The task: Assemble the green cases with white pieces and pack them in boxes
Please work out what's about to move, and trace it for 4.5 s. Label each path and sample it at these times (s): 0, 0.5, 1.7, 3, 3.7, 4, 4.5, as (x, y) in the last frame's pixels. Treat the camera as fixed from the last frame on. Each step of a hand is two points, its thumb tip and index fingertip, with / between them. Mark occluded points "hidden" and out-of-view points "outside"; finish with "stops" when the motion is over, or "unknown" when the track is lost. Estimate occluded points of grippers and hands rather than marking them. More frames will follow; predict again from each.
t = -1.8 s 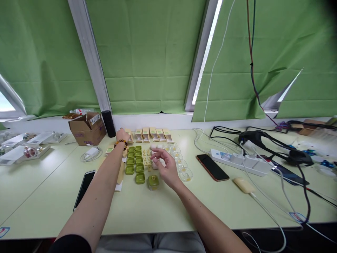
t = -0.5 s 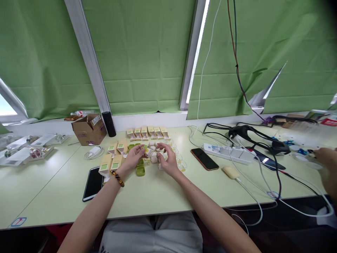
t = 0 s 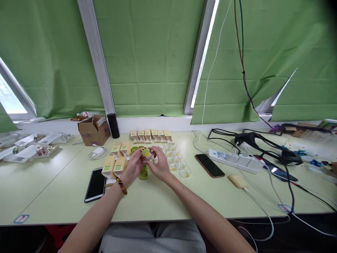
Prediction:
green plastic case: (146, 153) (152, 152) (152, 153) (137, 153) (140, 155) stops
clear plastic lid: (149, 155) hidden hidden (152, 157) (174, 169) (174, 169) (178, 171)
left hand: (141, 152)/(144, 149) (145, 158)/(145, 150) (145, 155)/(148, 154) (135, 149)/(138, 150) stops
right hand: (145, 159)/(148, 148) (154, 157)/(156, 148) (149, 158)/(154, 152) (151, 161)/(155, 153) (170, 170)/(174, 173) (172, 176)/(175, 179) (175, 173)/(177, 169)

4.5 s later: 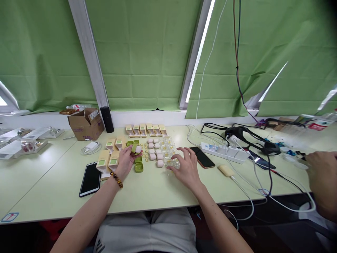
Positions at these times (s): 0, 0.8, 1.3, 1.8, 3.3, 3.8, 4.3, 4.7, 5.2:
green plastic case: (135, 148) (137, 150) (144, 149) (146, 149) hidden (145, 149) (152, 142) (154, 141) (160, 138)
white rounded square piece: (138, 149) (139, 151) (145, 149) (146, 147) (144, 151) (140, 150) (131, 143) (130, 143) (151, 161)
left hand: (133, 145)/(135, 147) (137, 148)/(139, 148) (139, 149)/(136, 143) (143, 153)/(144, 146) (143, 154)/(146, 148) (141, 152)/(142, 147) (128, 142)/(130, 140) (128, 142)/(130, 139) (152, 162)/(154, 158)
right hand: (170, 166)/(172, 162) (139, 157)/(138, 146) (144, 154)/(145, 146) (145, 152)/(145, 144) (147, 150)/(141, 146) (144, 155)/(143, 146) (153, 144)/(154, 139) (154, 143)/(156, 137) (160, 139)/(162, 134)

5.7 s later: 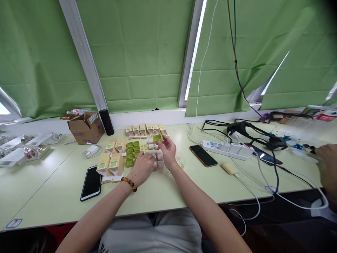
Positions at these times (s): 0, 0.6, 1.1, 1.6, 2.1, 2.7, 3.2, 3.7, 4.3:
green plastic case: (157, 138) (153, 142) (148, 148) (151, 145) (151, 145) (146, 149) stops
left hand: (156, 166)/(155, 163) (149, 158)/(149, 156) (136, 150)/(139, 148) (138, 150)/(139, 150) (138, 150)/(138, 151) (142, 153)/(142, 148) (139, 152)/(142, 150) (140, 153)/(142, 153) (142, 151)/(141, 147)
right hand: (158, 140)/(160, 135) (152, 148)/(156, 139) (146, 155)/(148, 145) (153, 149)/(151, 142) (155, 145)/(150, 145) (147, 153)/(146, 144) (142, 157)/(145, 146) stops

